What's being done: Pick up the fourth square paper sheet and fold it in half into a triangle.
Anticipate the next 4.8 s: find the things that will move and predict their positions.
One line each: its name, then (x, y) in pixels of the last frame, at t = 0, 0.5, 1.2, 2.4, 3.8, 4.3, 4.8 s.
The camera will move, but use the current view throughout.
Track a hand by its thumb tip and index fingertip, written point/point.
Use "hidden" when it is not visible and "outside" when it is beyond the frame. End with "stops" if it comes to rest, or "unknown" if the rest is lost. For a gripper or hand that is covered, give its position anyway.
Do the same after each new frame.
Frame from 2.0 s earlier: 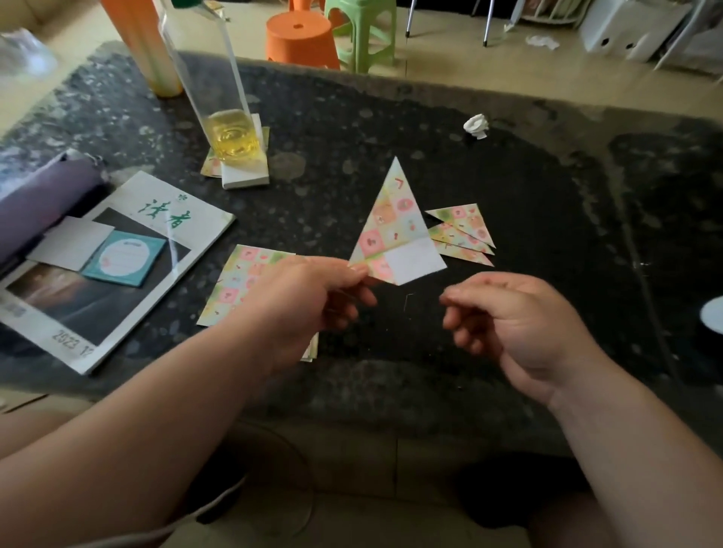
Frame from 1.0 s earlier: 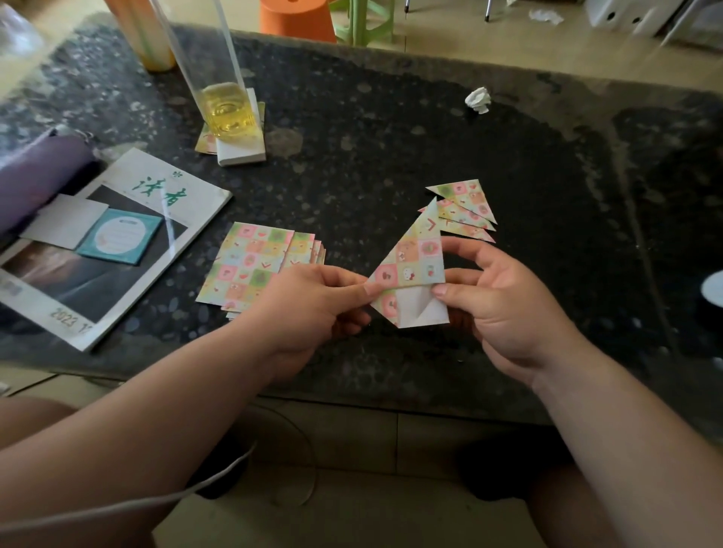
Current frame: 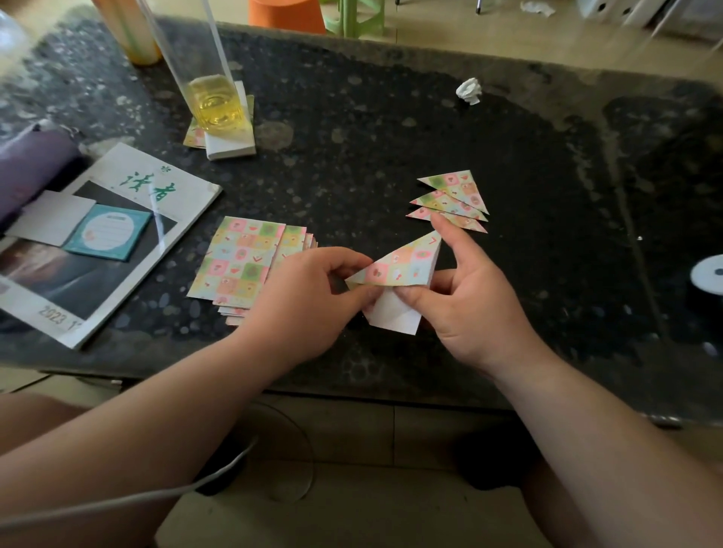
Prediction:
patterned paper sheet folded into a triangle: (402, 280) (397, 277) (403, 245) (402, 255) (394, 258) (392, 255) (390, 253)
left hand: (379, 283)/(382, 264) (355, 270)/(342, 265) (389, 285)/(384, 261) (368, 278)/(365, 277) (372, 282)/(367, 272) (376, 286)/(368, 275) (372, 288)/(367, 273)
right hand: (395, 282)/(436, 206) (399, 292)/(420, 231) (441, 287)/(406, 267) (406, 275)/(419, 282) (380, 295)/(375, 295) (409, 295)/(405, 300) (395, 283)/(390, 290)

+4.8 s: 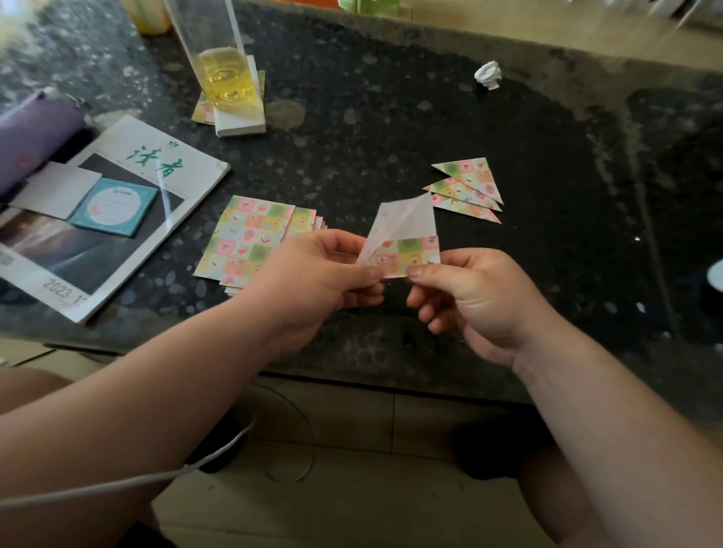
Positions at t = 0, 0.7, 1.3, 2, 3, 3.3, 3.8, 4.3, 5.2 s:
patterned paper sheet folded into a triangle: (403, 238) (440, 219) (395, 234) (425, 237) (431, 233) (439, 229) (434, 238) (400, 286) (389, 288)
left hand: (384, 274)/(379, 258) (346, 280)/(343, 231) (381, 267)/(369, 248) (389, 263)/(398, 264) (402, 260)/(411, 265) (398, 256)/(415, 265) (400, 265)/(398, 273) (376, 285)/(364, 291) (380, 296)/(388, 282)
right hand: (407, 270)/(402, 277) (453, 251)/(458, 262) (414, 264)/(409, 274) (407, 259)/(399, 263) (397, 265)/(399, 266) (406, 264)/(396, 263) (408, 268)/(397, 265) (405, 277)/(411, 303) (401, 288)/(408, 281)

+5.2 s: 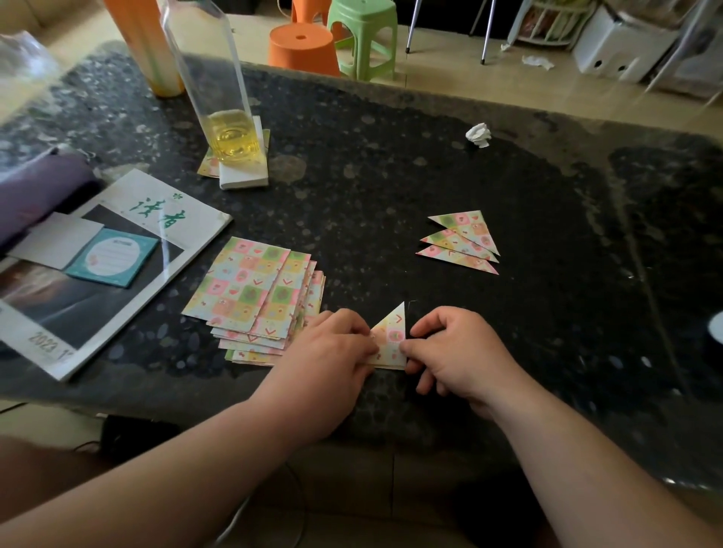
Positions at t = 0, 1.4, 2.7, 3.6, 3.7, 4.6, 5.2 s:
left hand: (379, 352)/(387, 335) (384, 398)/(387, 364) (356, 351)/(364, 351) (389, 364)/(379, 345) (391, 364)/(380, 351) (381, 371)/(384, 350) (375, 350)/(372, 359)
right hand: (401, 342)/(407, 335) (409, 365)/(404, 373) (442, 340)/(423, 330) (407, 368)/(411, 342) (409, 368)/(413, 353) (414, 373)/(405, 369) (412, 341)/(410, 320)

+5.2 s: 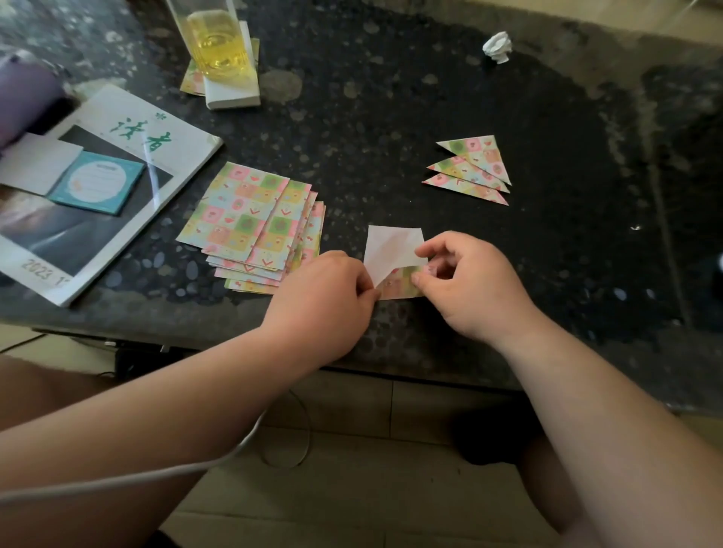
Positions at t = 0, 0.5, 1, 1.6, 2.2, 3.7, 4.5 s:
patterned paper sheet folded into a triangle: (393, 263) (393, 263) (394, 262) (396, 263) (399, 267) (412, 270) (410, 271)
left hand: (377, 278)/(375, 288) (376, 276)/(368, 286) (374, 280)/(369, 276) (442, 362)/(409, 272) (466, 401)/(426, 275) (417, 363)/(395, 279) (436, 372)/(400, 275)
right hand: (415, 271)/(414, 249) (408, 267)/(416, 253) (405, 267)/(420, 250) (405, 265)/(419, 249) (420, 271)/(445, 266) (399, 361)/(390, 270) (420, 268)/(428, 262)

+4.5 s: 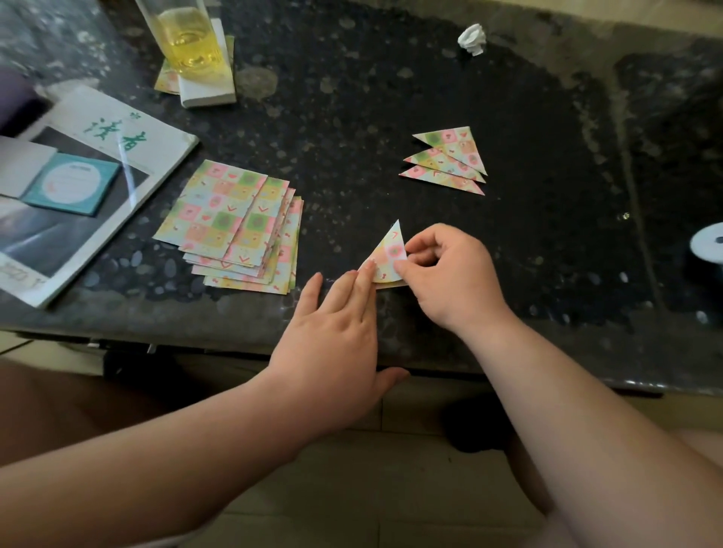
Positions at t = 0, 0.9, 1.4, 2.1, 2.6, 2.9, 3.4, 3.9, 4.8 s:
left hand: (413, 359)/(377, 265) (375, 301)/(371, 284) (354, 300)/(365, 291) (357, 324)/(360, 302) (423, 349)/(381, 271) (427, 358)/(385, 281) (432, 380)/(381, 276) (435, 369)/(400, 274) (399, 288)/(382, 253)
right hand: (397, 258)/(405, 252) (411, 267)/(406, 241) (412, 268)/(406, 244) (414, 273)/(404, 246) (409, 271)/(406, 242) (392, 307)/(349, 248) (424, 295)/(386, 221) (425, 261)/(411, 198) (401, 264)/(401, 242)

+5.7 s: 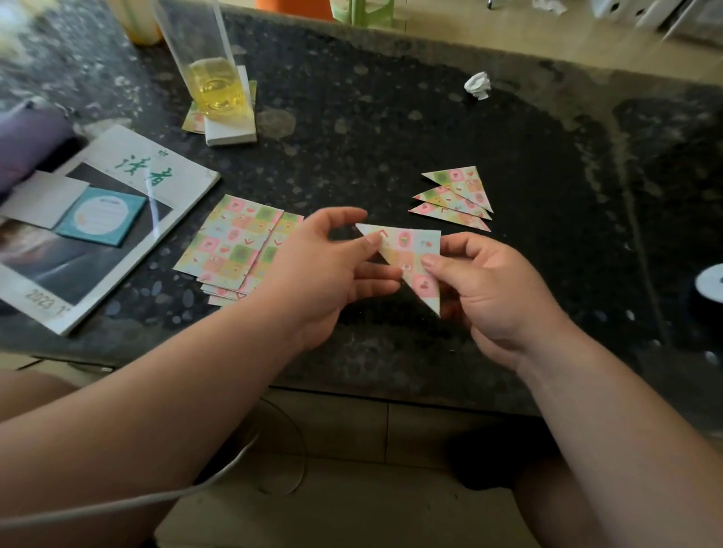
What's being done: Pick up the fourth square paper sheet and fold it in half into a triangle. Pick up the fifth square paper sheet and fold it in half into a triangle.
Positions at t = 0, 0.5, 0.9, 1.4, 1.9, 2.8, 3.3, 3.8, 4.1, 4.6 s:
patterned paper sheet folded into a triangle: (410, 256) (419, 248) (412, 230) (405, 238) (412, 244) (451, 194) stops
patterned square paper sheet: (229, 241) (229, 241) (229, 241) (229, 241) (229, 241) (236, 236) (240, 233) (240, 230) (232, 228) (368, 271)
left hand: (378, 233)/(372, 221) (368, 236)/(368, 238) (366, 242)/(362, 242) (361, 244)/(354, 238) (374, 271)/(364, 228) (301, 219)/(290, 206) (251, 269)/(222, 227) (248, 273)/(230, 240) (197, 234)/(212, 221) (323, 241)/(324, 250)
right hand: (420, 256)/(419, 243) (429, 241)/(429, 227) (430, 251)/(427, 257) (444, 250)/(458, 268) (462, 237)/(467, 258) (524, 193)/(516, 217) (278, 243)/(267, 246) (252, 247)/(247, 249) (256, 235)/(244, 237) (404, 257)/(431, 214)

